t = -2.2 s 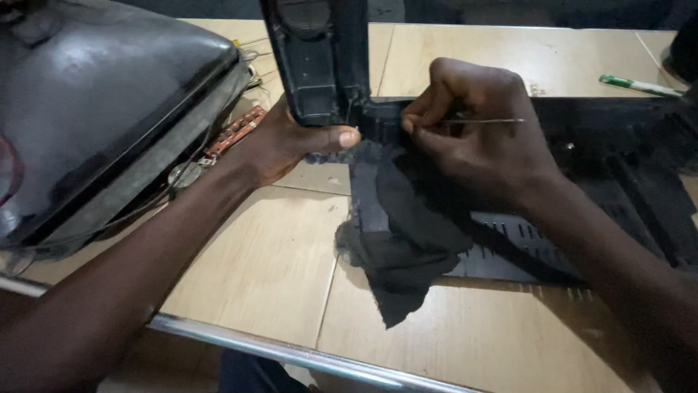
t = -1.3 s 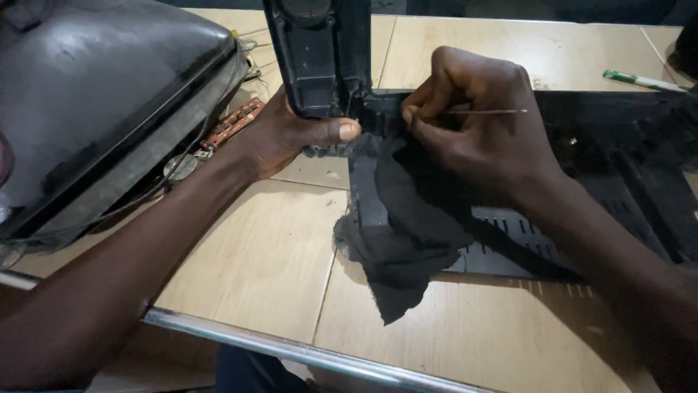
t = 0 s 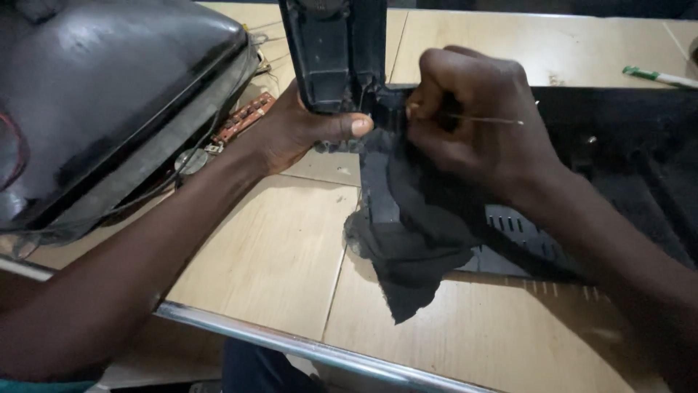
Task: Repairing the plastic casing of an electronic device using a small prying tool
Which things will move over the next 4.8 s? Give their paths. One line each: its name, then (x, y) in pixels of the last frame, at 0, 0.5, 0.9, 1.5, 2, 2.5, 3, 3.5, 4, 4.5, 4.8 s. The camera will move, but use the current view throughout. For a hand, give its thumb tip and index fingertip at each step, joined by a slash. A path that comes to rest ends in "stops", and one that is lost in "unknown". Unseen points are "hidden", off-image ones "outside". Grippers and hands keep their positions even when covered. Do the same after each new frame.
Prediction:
thin metal prying tool: (464, 118) (457, 59) (410, 66) (396, 76) (451, 49) (437, 57) (423, 48) (443, 46) (479, 45) (430, 72) (461, 33)
black plastic TV casing: (485, 169) (479, 168) (487, 163) (494, 158) (498, 155) (497, 157) (501, 149) (505, 153) (509, 152) (503, 151) (503, 150)
left hand: (368, 125)/(371, 87) (356, 114)/(361, 92) (354, 112)/(371, 77) (356, 116)/(363, 86) (360, 112)/(365, 76) (359, 112)/(367, 82) (358, 109)/(380, 70) (361, 107)/(375, 69) (360, 107)/(375, 77) (358, 107)/(363, 74) (357, 107)/(366, 73)
right hand: (413, 121)/(433, 115) (386, 77)/(428, 76) (370, 82)/(394, 76) (364, 93)/(380, 88) (385, 66)/(416, 79) (382, 72)/(415, 84) (380, 55)/(414, 76) (385, 61)/(418, 80) (401, 72)/(433, 69) (376, 86)/(404, 91) (391, 48)/(429, 50)

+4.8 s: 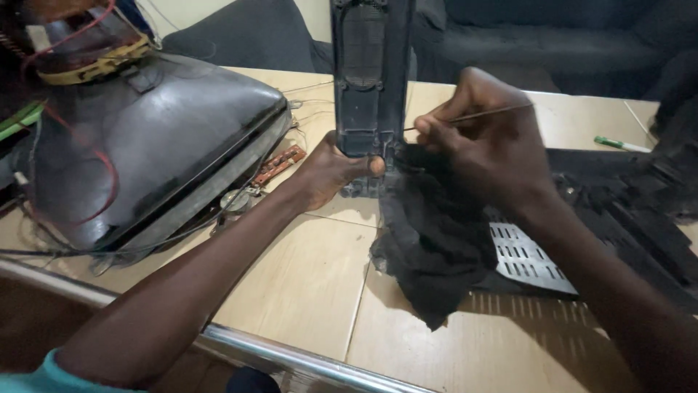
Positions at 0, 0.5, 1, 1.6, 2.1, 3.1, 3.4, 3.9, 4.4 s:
thin metal prying tool: (467, 118) (439, 125) (436, 123) (440, 127) (428, 112) (463, 95) (562, 51) (450, 159) (481, 146)
black plastic TV casing: (502, 203) (507, 207) (507, 208) (504, 209) (497, 208) (486, 203) (489, 209) (496, 205) (492, 210)
left hand: (383, 164)/(388, 137) (386, 169)/(381, 135) (389, 172)/(399, 146) (387, 170)/(392, 149) (386, 171)/(395, 136) (385, 167)/(391, 150) (386, 179)/(371, 164) (400, 172)/(397, 150) (380, 162)/(391, 139)
right hand: (414, 125)/(443, 128) (396, 137)/(416, 143) (399, 136)/(424, 140) (393, 134)/(413, 145) (395, 130)/(415, 125) (407, 112)/(435, 107) (516, 58)/(504, 144) (465, 189)/(468, 188) (471, 178)/(470, 174)

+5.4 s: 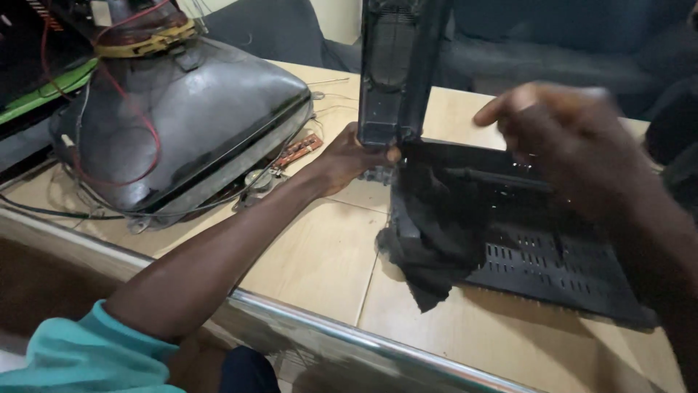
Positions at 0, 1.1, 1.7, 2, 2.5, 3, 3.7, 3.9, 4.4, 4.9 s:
thin metal prying tool: hidden (486, 142) (471, 160) (478, 167) (480, 163) (474, 179) (498, 157) (493, 153) (505, 150) (528, 153)
left hand: (400, 157)/(393, 147) (401, 155)/(395, 147) (401, 157)/(386, 151) (402, 153)/(387, 150) (399, 152)/(385, 149) (405, 154)/(417, 131) (401, 157)/(393, 153) (401, 156)/(396, 149) (401, 154)/(394, 143) (402, 185)/(378, 142)
right hand: (514, 95)/(483, 129) (451, 158)/(446, 152) (462, 170)/(463, 165) (433, 163)/(452, 168) (439, 154)/(460, 168) (435, 159)/(457, 176) (448, 165)/(474, 161) (445, 161)/(469, 155) (478, 138)/(467, 170) (536, 112)/(495, 156)

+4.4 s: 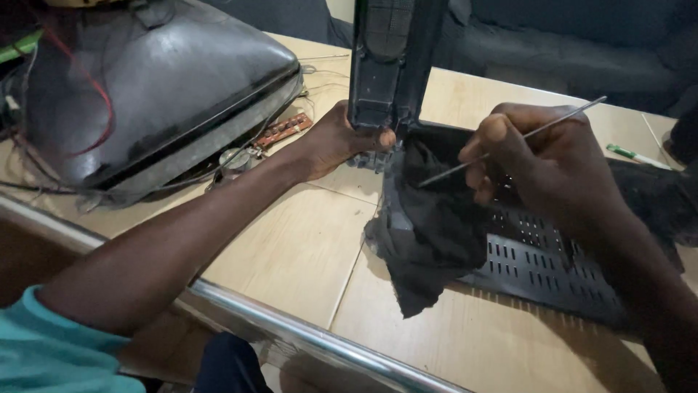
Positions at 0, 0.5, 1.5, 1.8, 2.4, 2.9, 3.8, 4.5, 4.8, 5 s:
thin metal prying tool: (513, 141) (540, 145) (563, 157) (561, 159) (552, 168) (480, 181) (482, 155) (478, 157) (490, 145) (460, 166)
black cloth rag: (425, 227) (425, 227) (417, 238) (412, 221) (411, 213) (398, 211) (388, 201) stops
black plastic TV casing: (499, 196) (509, 202) (509, 202) (509, 202) (509, 202) (502, 203) (482, 196) (489, 186) (491, 188) (494, 190)
left hand: (395, 140)/(389, 128) (388, 175)/(369, 125) (352, 200)/(400, 180) (375, 254)/(380, 254) (421, 142)/(417, 114) (416, 123)/(387, 91) (428, 82)/(423, 78) (427, 72)/(421, 65) (429, 75)/(418, 76) (433, 74)/(424, 74)
right hand: (482, 124)/(468, 162) (554, 97)/(502, 147) (580, 113)/(521, 155) (577, 115)/(521, 158) (524, 137)/(504, 150) (457, 169)/(455, 163) (444, 142)/(462, 149) (435, 135)/(462, 153) (439, 133)/(464, 148) (432, 143)/(448, 160)

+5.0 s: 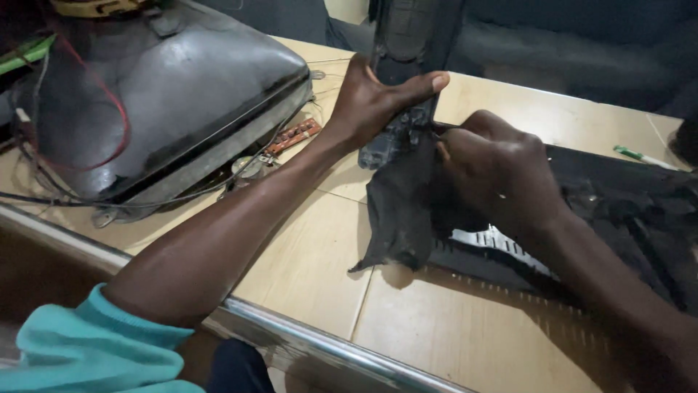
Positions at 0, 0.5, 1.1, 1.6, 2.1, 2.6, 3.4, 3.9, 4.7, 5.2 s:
thin metal prying tool: (474, 169) (472, 163) (567, 140) (492, 159) (438, 168) (426, 190) (427, 198) (502, 167) (489, 171) (483, 173)
left hand: (449, 78)/(438, 77) (449, 78)/(429, 80) (443, 83)/(402, 68) (453, 77)/(442, 73) (452, 85)/(438, 83) (454, 87)/(412, 99) (453, 80)/(432, 80) (454, 83)/(430, 94) (454, 85)/(443, 84) (452, 86)/(436, 83)
right hand: (445, 147)/(462, 164) (457, 151)/(476, 168) (496, 132)/(535, 137) (448, 142)/(473, 156) (442, 156)/(443, 153) (429, 158)/(433, 161) (424, 140)/(427, 147) (451, 140)/(480, 161) (447, 138)/(478, 165) (451, 141)/(478, 168)

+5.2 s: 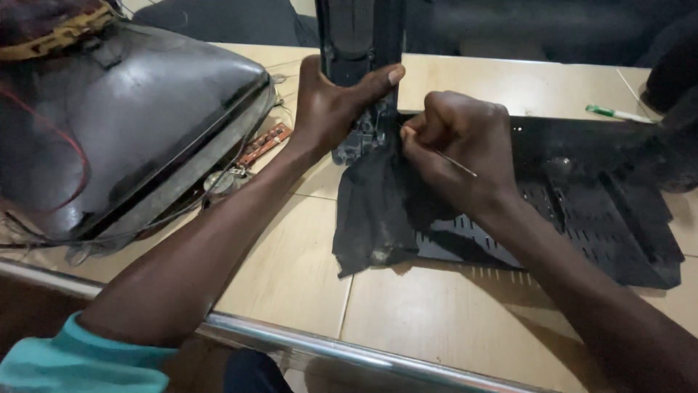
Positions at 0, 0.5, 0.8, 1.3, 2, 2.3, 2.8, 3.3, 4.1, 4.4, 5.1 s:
thin metal prying tool: (442, 156) (455, 151) (456, 154) (456, 157) (465, 146) (445, 170) (443, 174) (450, 160) (409, 201) (472, 156) (446, 161)
right hand: (407, 129)/(435, 152) (412, 130)/(442, 149) (411, 134)/(429, 147) (409, 133)/(428, 149) (413, 130)/(442, 143) (408, 142)/(430, 157) (406, 140)/(425, 158) (407, 138)/(437, 157) (400, 153)/(402, 163) (410, 146)/(447, 153) (402, 132)/(427, 158)

